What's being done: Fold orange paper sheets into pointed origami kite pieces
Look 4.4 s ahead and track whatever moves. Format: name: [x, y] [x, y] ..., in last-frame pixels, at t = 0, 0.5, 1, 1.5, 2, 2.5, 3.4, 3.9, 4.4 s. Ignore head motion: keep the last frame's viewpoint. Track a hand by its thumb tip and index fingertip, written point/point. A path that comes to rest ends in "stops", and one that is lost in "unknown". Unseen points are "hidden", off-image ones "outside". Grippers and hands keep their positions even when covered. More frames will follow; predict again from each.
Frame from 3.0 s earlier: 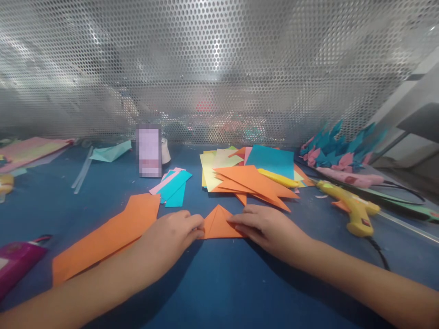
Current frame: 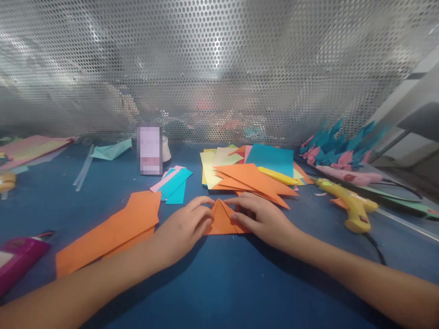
left hand: [208, 219]/[213, 224] [214, 222]/[219, 221] [212, 228]/[215, 229] [213, 222]/[214, 223] [214, 223]/[211, 230] [214, 222]/[216, 222] [218, 223]/[221, 224] [213, 226]/[217, 228] [213, 231]/[219, 233]
right hand: [232, 214]/[222, 204] [236, 216]/[230, 218] [236, 215]/[231, 224] [237, 215]/[236, 221] [237, 216]/[229, 226] [231, 213]/[228, 215] [229, 213]/[231, 213] [232, 219]/[228, 224] [235, 225]/[229, 228]

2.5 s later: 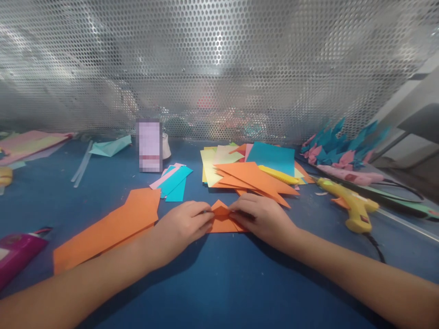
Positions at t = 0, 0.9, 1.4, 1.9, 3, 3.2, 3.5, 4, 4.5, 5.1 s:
left hand: [215, 220]/[216, 221] [218, 221]/[221, 222] [214, 224]/[217, 227] [213, 229]/[220, 231] [212, 235]/[221, 235] [216, 232]/[220, 231] [216, 229]/[218, 233] [204, 230]/[208, 233] [213, 228]/[203, 232] [244, 199]/[241, 204]
right hand: [232, 211]/[229, 213] [230, 211]/[231, 212] [233, 218]/[229, 222] [235, 223]/[229, 226] [235, 229]/[229, 230] [235, 228]/[229, 230] [237, 229]/[229, 232] [243, 231]/[227, 229] [228, 236]/[227, 232] [230, 232]/[230, 228]

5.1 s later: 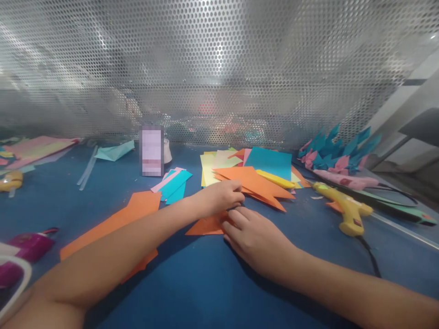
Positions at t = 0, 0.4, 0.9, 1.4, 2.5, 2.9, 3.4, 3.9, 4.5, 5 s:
small folded orange paper piece: [211, 226] [225, 214] [239, 200] [249, 205] hidden hidden hidden hidden hidden hidden
orange paper sheet: [251, 180] [251, 180] [251, 180] [243, 179] [203, 224] [204, 228] [206, 231] [210, 229] [236, 236] [219, 240]
left hand: [239, 202]/[237, 207] [237, 188]/[242, 190] [238, 193]/[240, 196] [243, 205]/[241, 208] [193, 190]/[215, 200] [196, 188]/[218, 196] [193, 189]/[217, 197] [206, 208]/[202, 193] [202, 222]/[219, 216] [217, 210]/[219, 235]
right hand: [225, 233]/[224, 230] [232, 227]/[234, 227] [247, 204]/[243, 200] [251, 192]/[246, 177] [247, 229]/[223, 227] [233, 229]/[219, 209] [230, 232]/[221, 201] [243, 218]/[232, 218] [251, 205]/[248, 215] [238, 211]/[247, 211]

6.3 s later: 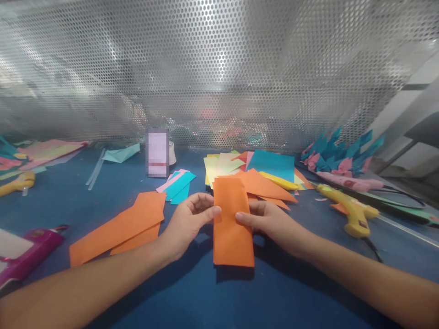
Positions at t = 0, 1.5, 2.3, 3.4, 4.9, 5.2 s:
orange paper sheet: [232, 222] [240, 240] [241, 239] [224, 228] [225, 216] [225, 211]
left hand: [222, 207]/[213, 204] [230, 227]/[231, 208] [230, 224]/[230, 203] [214, 216]/[218, 200] [217, 219]/[220, 193] [217, 214]/[216, 187]
right hand: [233, 214]/[223, 213] [237, 204]/[234, 210] [238, 204]/[231, 209] [231, 252]/[213, 243] [233, 235]/[221, 221] [235, 216]/[240, 197]

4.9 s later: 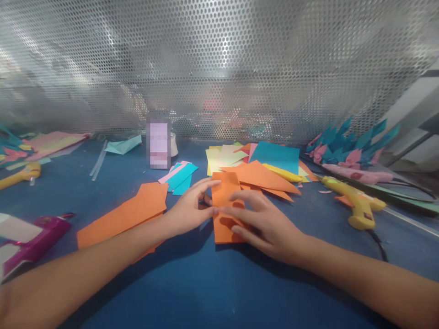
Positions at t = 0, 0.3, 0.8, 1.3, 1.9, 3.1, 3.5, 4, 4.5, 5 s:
orange paper sheet: [227, 207] [227, 201] [229, 201] [231, 202] [230, 204] [223, 222] [222, 224] [223, 221] [224, 223] [227, 224]
left hand: [218, 209]/[222, 184] [219, 204]/[218, 177] [219, 208]/[220, 178] [223, 217]/[220, 180] [221, 219]/[222, 181] [214, 234]/[216, 196] [212, 232]/[217, 197] [211, 232]/[218, 200] [211, 232]/[221, 199] [207, 231]/[230, 225]
right hand: [235, 224]/[222, 211] [237, 206]/[243, 187] [234, 211]/[240, 178] [235, 214]/[239, 178] [234, 218]/[237, 178] [234, 224]/[219, 222] [234, 224]/[219, 225] [235, 225]/[223, 227] [237, 227]/[234, 222] [237, 225]/[238, 217]

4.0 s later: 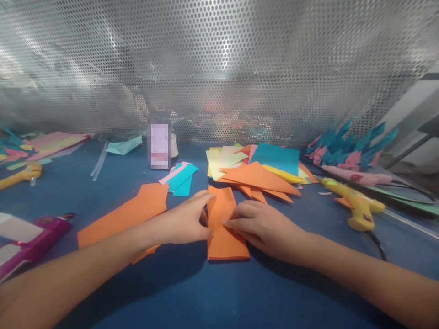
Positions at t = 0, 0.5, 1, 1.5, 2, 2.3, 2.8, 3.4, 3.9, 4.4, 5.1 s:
orange paper sheet: [224, 222] [225, 224] [228, 225] [229, 229] [229, 227] [230, 228] [229, 229] [225, 225] [222, 219] [223, 221] [225, 222]
left hand: [211, 233]/[218, 201] [212, 233]/[221, 200] [208, 231]/[230, 226] [219, 247]/[245, 223] [214, 245]/[250, 243] [218, 248]/[252, 258] [225, 251]/[257, 263] [215, 200]/[212, 183] [206, 192]/[213, 183] [209, 189]/[214, 180] [220, 201]/[218, 193]
right hand: [235, 225]/[224, 228] [237, 228]/[234, 223] [238, 226]/[239, 218] [239, 230]/[237, 213] [238, 246]/[240, 215] [245, 266]/[239, 215] [246, 268]/[238, 216] [248, 268]/[242, 218] [240, 215]/[238, 200] [242, 215]/[229, 214] [242, 225]/[236, 224]

